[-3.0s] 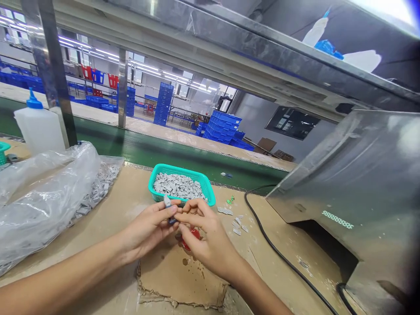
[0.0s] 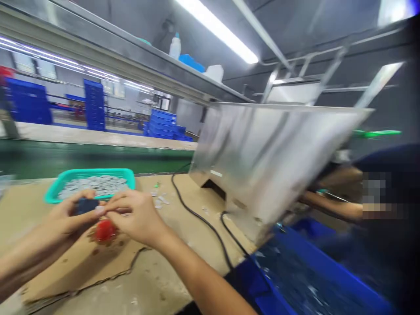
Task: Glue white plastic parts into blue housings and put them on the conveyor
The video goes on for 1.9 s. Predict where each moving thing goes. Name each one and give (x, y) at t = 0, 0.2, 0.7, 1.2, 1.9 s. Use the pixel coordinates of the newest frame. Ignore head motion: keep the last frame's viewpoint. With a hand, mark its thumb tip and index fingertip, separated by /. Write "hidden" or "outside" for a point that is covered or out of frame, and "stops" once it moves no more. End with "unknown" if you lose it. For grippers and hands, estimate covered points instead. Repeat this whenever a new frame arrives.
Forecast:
blue housing: (86, 207) (76, 199) (78, 189) (78, 192) (84, 195)
small white plastic part: (100, 209) (90, 201) (101, 218) (100, 215) (103, 206)
left hand: (108, 209)/(96, 203) (96, 198)/(87, 196) (90, 181)/(90, 177) (85, 195)/(88, 186) (84, 198)/(91, 191)
right hand: (108, 208)/(97, 213) (102, 200)/(91, 203) (109, 220)/(98, 222) (110, 216)/(99, 220) (109, 207)/(102, 211)

